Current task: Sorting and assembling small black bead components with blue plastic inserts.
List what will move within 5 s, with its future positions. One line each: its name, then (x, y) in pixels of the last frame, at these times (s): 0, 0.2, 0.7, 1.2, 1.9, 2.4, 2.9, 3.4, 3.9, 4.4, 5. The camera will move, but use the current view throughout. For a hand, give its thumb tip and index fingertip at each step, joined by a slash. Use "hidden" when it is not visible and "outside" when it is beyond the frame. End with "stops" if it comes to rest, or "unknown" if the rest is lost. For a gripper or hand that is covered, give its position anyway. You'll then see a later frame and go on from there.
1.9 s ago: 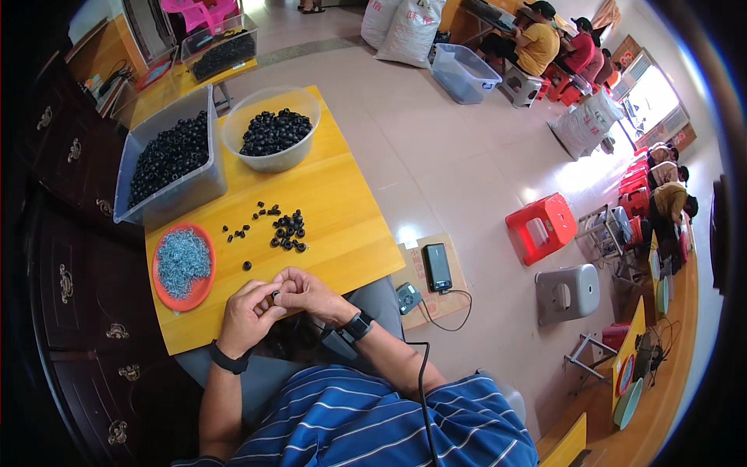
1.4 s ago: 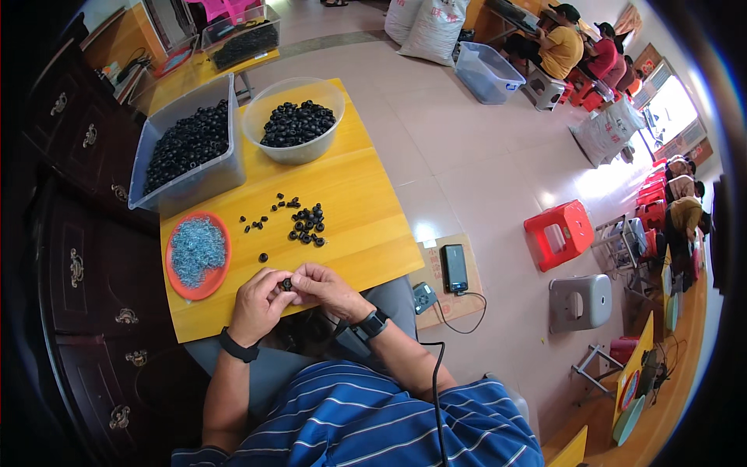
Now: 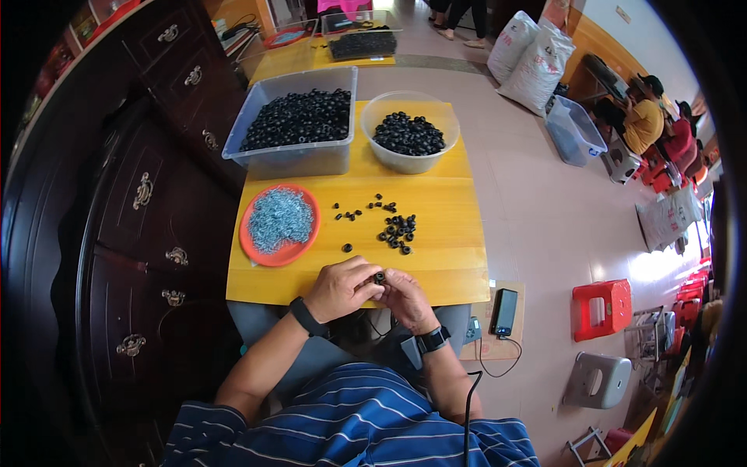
black ring bead: (379, 278) (378, 278) (375, 279) (372, 281) (373, 284) (372, 285) (372, 253) hidden hidden hidden hidden
left hand: (379, 287)/(379, 270) (379, 286)/(379, 269) (376, 286)/(378, 271) (375, 287)/(375, 274) (374, 289)/(375, 278) (376, 289)/(375, 279) (353, 291)/(349, 268) (333, 281)/(335, 270) (324, 272)/(324, 252) (348, 251)/(344, 239) (403, 261)/(406, 249)
right hand: (390, 271)/(380, 277) (389, 271)/(377, 276) (386, 274)/(374, 279) (382, 277)/(370, 280) (385, 280)/(374, 286) (382, 283)/(376, 286) (381, 248)/(376, 256) (399, 170)/(408, 154) (400, 252)/(397, 250) (417, 256)/(421, 251) (420, 256)/(424, 249)

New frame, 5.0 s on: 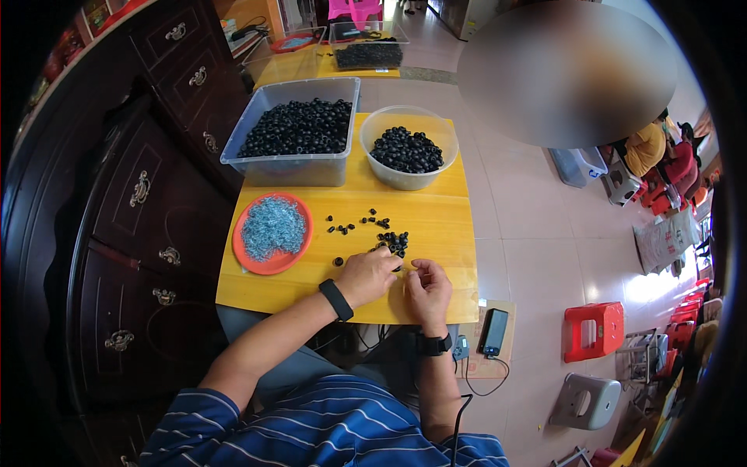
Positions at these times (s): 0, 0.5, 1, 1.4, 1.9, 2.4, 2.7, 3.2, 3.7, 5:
black ring bead: (397, 267) (397, 276) (408, 272) (415, 272) (424, 279) (392, 282) (382, 287) (385, 285) hidden (382, 273)
left hand: (394, 277)/(398, 264) (396, 283)/(394, 271) (400, 287)/(395, 284) (396, 270)/(393, 267) (393, 279)/(391, 276) (373, 288)/(369, 283) (369, 292)/(369, 288) (342, 268)/(346, 266) (328, 242)/(329, 239) (319, 247)/(320, 244)
right hand: (412, 272)/(416, 265) (417, 278)/(420, 273) (406, 284)/(408, 279) (411, 274)/(419, 268) (430, 278)/(428, 273) (399, 285)/(393, 275) (391, 289)/(381, 279) (393, 287)/(381, 276) (345, 314)/(331, 311) (389, 274)/(379, 265)

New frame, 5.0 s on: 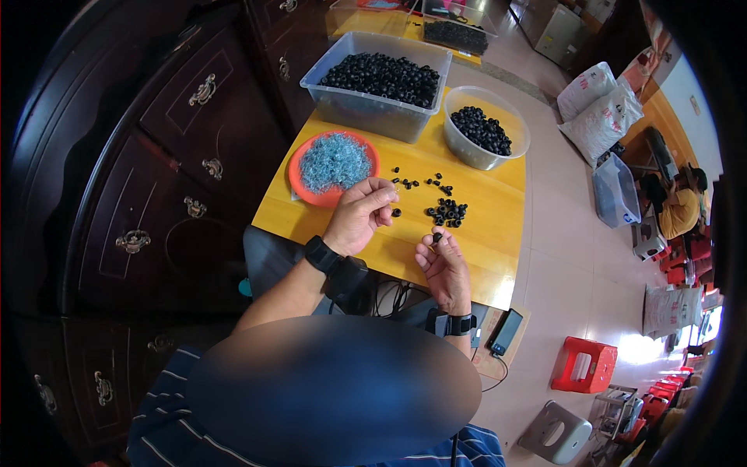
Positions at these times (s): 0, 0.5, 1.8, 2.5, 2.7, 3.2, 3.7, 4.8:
black ring bead: (437, 237) (437, 237) (414, 244) stops
left hand: (388, 192)/(390, 189) (363, 197)/(362, 195) (403, 241)/(404, 240) stops
right hand: (444, 240)/(435, 229) (446, 240)/(438, 230) (419, 246)/(413, 238) stops

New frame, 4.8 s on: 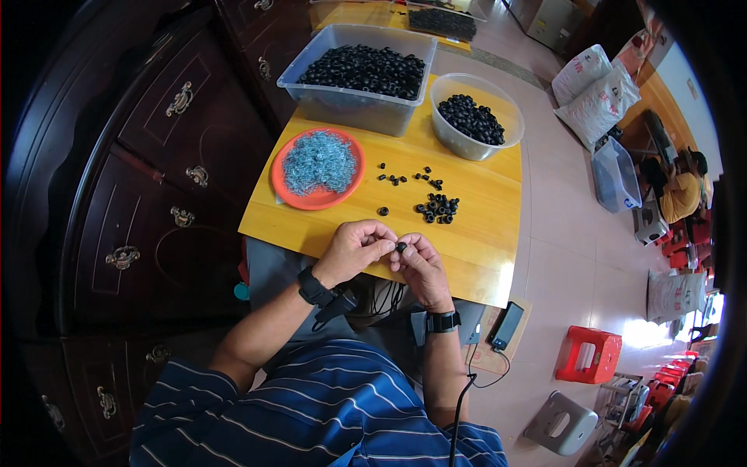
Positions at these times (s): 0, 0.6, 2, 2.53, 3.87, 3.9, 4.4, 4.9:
black ring bead: (400, 246) (404, 244) hidden (407, 247) (418, 244) (418, 244) (417, 240) (414, 240)
small black plug insert: (382, 176) (382, 176) (382, 176) (382, 176) (382, 176) (382, 176) (382, 176) (389, 201)
left hand: (391, 245)/(395, 241) (397, 241)/(400, 239) (400, 249)/(415, 236) (400, 252)/(407, 236) (412, 244)/(422, 235) (413, 248)/(425, 238) (382, 187)/(380, 177) (381, 180)/(373, 179)
right hand: (407, 248)/(401, 242) (411, 245)/(406, 238) (411, 244)/(401, 239) (414, 245)/(405, 243) (429, 241)/(414, 237) (428, 241)/(413, 237) (428, 239)/(418, 235) (424, 241)/(418, 233)

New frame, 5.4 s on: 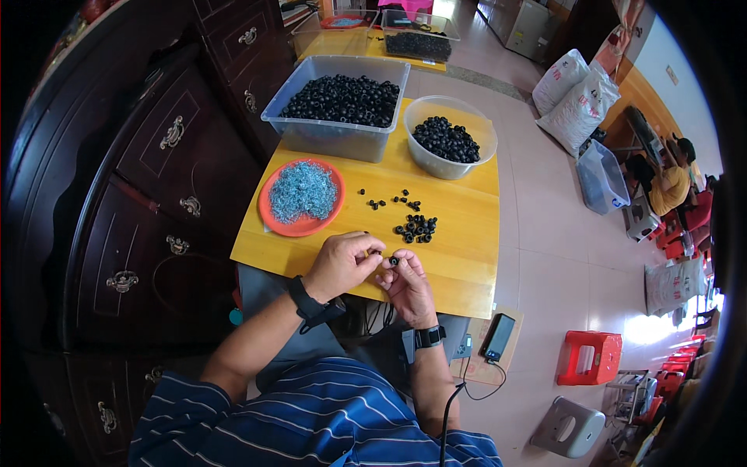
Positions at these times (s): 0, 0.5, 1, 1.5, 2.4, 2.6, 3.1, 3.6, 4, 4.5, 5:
black ring bead: (393, 260) (388, 264) (385, 265) (385, 267) (381, 278) (380, 276) (382, 276) (381, 271) (379, 275) (380, 269) (378, 268)
small black plug insert: (377, 252) (382, 264) (380, 266) (379, 269) hidden hidden hidden hidden hidden hidden hidden
left hand: (378, 256)/(379, 249) (377, 268)/(378, 260) (376, 271)/(377, 265) (377, 275)/(375, 269) (381, 293)/(382, 273) (379, 292)/(381, 272) (380, 291)/(386, 271) (378, 284)/(383, 263) (376, 286)/(382, 266) (377, 282)/(370, 275) (373, 278)/(368, 271)
right hand: (404, 261)/(399, 254) (398, 266)/(394, 255) (393, 270)/(387, 258) (395, 270)/(386, 259) (391, 274)/(393, 274) (390, 273)/(393, 273) (393, 274)/(397, 273) (394, 269)/(396, 268) stops

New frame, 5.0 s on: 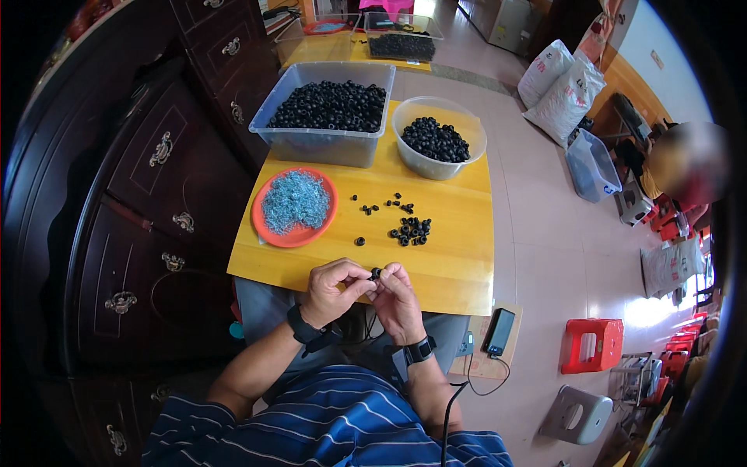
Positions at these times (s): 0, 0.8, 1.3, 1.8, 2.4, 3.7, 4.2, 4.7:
black ring bead: (376, 273) (375, 277) (371, 293) (367, 292) (363, 307) (388, 252) hidden hidden
left hand: (372, 284)/(366, 277) (372, 287)/(373, 272) (370, 305)/(375, 285) (370, 303)/(371, 288) (364, 316)/(369, 300) (346, 289)/(344, 284) (341, 275)/(343, 278) (350, 261)/(357, 263)
right hand: (387, 272)/(389, 272) (388, 270)/(391, 272) (383, 287)/(386, 287) (378, 291)/(383, 289) (372, 308)/(380, 304) (394, 248)/(394, 247) (442, 193)/(451, 177) (335, 317)/(325, 313)

